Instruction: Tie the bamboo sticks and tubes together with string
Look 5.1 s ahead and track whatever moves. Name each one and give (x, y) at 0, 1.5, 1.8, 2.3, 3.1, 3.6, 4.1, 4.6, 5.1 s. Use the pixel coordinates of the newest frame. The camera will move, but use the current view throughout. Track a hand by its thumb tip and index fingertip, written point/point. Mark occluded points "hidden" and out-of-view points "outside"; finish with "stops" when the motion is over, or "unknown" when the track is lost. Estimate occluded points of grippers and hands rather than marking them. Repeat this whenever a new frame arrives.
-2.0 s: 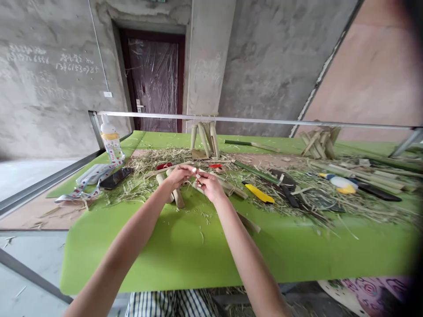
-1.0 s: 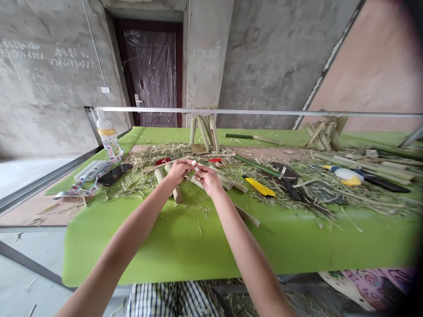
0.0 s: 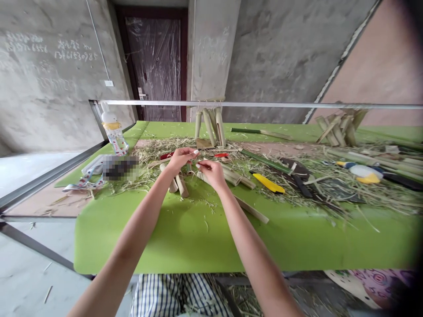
long pale bamboo stick: hidden hidden (185, 158) (182, 154) (180, 151) (188, 150) (184, 151) stops
thin tan string: (197, 158) (194, 156) (182, 150) (161, 140) hidden hidden hidden hidden hidden
left hand: (200, 152)/(199, 156) (186, 162)/(193, 162) (179, 160)/(186, 155) (165, 156)/(166, 147) (173, 157)/(173, 151) (176, 155)/(176, 150) (184, 161)/(194, 154) (187, 161)/(197, 152) (191, 163)/(199, 157)
right hand: (197, 165)/(196, 166) (201, 160)/(195, 163) (220, 168)/(222, 153) (210, 187)/(206, 180) (209, 170)/(208, 166) (207, 147)/(207, 146) (210, 151)/(212, 151) stops

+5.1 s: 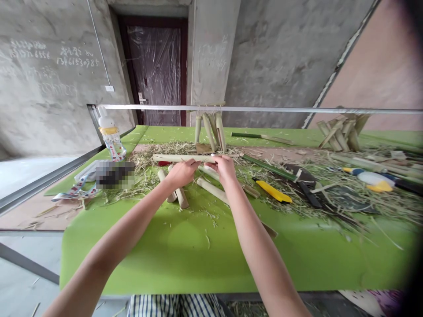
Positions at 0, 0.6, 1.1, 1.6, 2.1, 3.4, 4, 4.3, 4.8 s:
long pale bamboo stick: (184, 158) (185, 166) (176, 170) stops
left hand: (190, 170)/(199, 163) (191, 164)/(196, 163) (192, 164)/(197, 163) (199, 161)/(198, 162) (201, 163)/(198, 165) (199, 161)/(198, 163) (196, 161)/(197, 164) (191, 162)/(195, 162) (199, 161)/(197, 165)
right hand: (211, 157)/(214, 158) (208, 161)/(209, 160) (202, 158)/(201, 158) (201, 159)/(202, 159) (204, 157)/(204, 157) (203, 160)/(201, 157) (202, 159)/(203, 159) (201, 158)/(201, 158) (202, 157)/(203, 155)

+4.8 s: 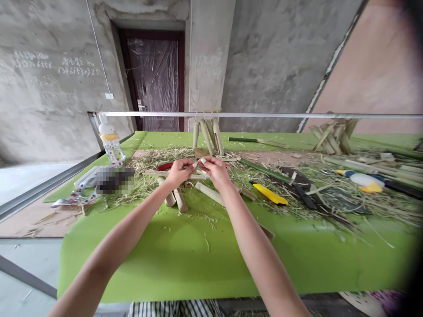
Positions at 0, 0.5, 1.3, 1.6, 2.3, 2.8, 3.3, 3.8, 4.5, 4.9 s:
long pale bamboo stick: (174, 174) (174, 174) (174, 174) (174, 174) (178, 171) (182, 170) (181, 169) (179, 171) stops
thin tan string: (198, 162) (201, 161) (199, 161) (198, 161) (194, 170) (195, 170) (195, 170) (197, 169) (196, 171) (197, 167)
left hand: (197, 166)/(196, 170) (193, 168)/(196, 168) (192, 168)/(196, 168) (192, 167)/(197, 166) (183, 173)/(189, 171) (186, 176)/(194, 175) (186, 177)/(194, 175) (188, 176)/(194, 175) (185, 176)/(194, 175) (189, 171)/(194, 172)
right hand: (200, 161)/(201, 160) (204, 159)/(205, 159) (202, 161)/(203, 160) (201, 160)/(200, 159) (198, 178)/(201, 182) (200, 168)/(200, 171) (199, 166)/(199, 170) (201, 167)/(198, 165) (201, 171)/(198, 175) (203, 169)/(198, 172)

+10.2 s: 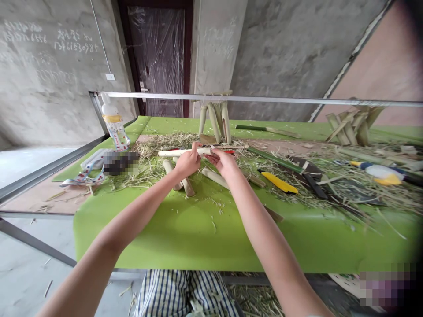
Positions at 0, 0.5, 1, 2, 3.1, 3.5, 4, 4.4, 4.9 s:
thin tan string: (200, 150) (200, 150) (183, 151) (193, 156) (192, 108) (192, 69) (213, 144) (213, 144) (202, 141)
left hand: (197, 157)/(200, 146) (195, 158)/(200, 145) (182, 153)/(184, 155) (189, 160)/(191, 161) (177, 88)/(180, 86) (178, 29)/(182, 23) (214, 145)/(216, 146) (210, 149)/(212, 148) (198, 131)/(195, 132)
right hand: (209, 150)/(211, 149) (208, 152)/(207, 151) (205, 171)/(203, 170) (212, 160)/(212, 158) (215, 148)/(214, 150) (215, 147)/(213, 147) (212, 146)/(211, 146) (219, 143)/(219, 143) (208, 153)/(208, 155)

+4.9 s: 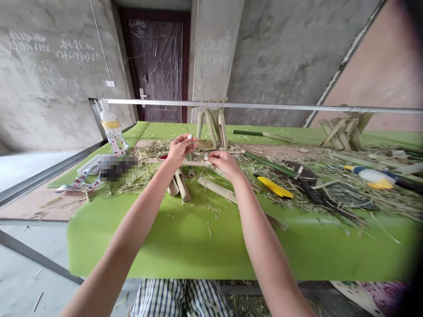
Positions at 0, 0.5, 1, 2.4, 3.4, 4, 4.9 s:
long pale bamboo stick: (180, 162) (179, 163) (179, 162) (177, 162) (176, 162) (178, 162) (193, 156)
thin tan string: (198, 147) (197, 149) (197, 148) (189, 151) (189, 148) (201, 149) (204, 154)
left hand: (194, 137)/(192, 138) (191, 135)/(188, 136) (194, 137)/(193, 138) (181, 137)/(179, 137) (187, 135)/(184, 137) (202, 145)/(202, 150) (197, 159)/(199, 161)
right hand: (204, 158)/(204, 161) (202, 162)/(203, 165) (201, 163)/(202, 166) (194, 171)/(194, 166) (196, 155)/(195, 163) (200, 153)/(200, 160) (218, 151)/(215, 154)

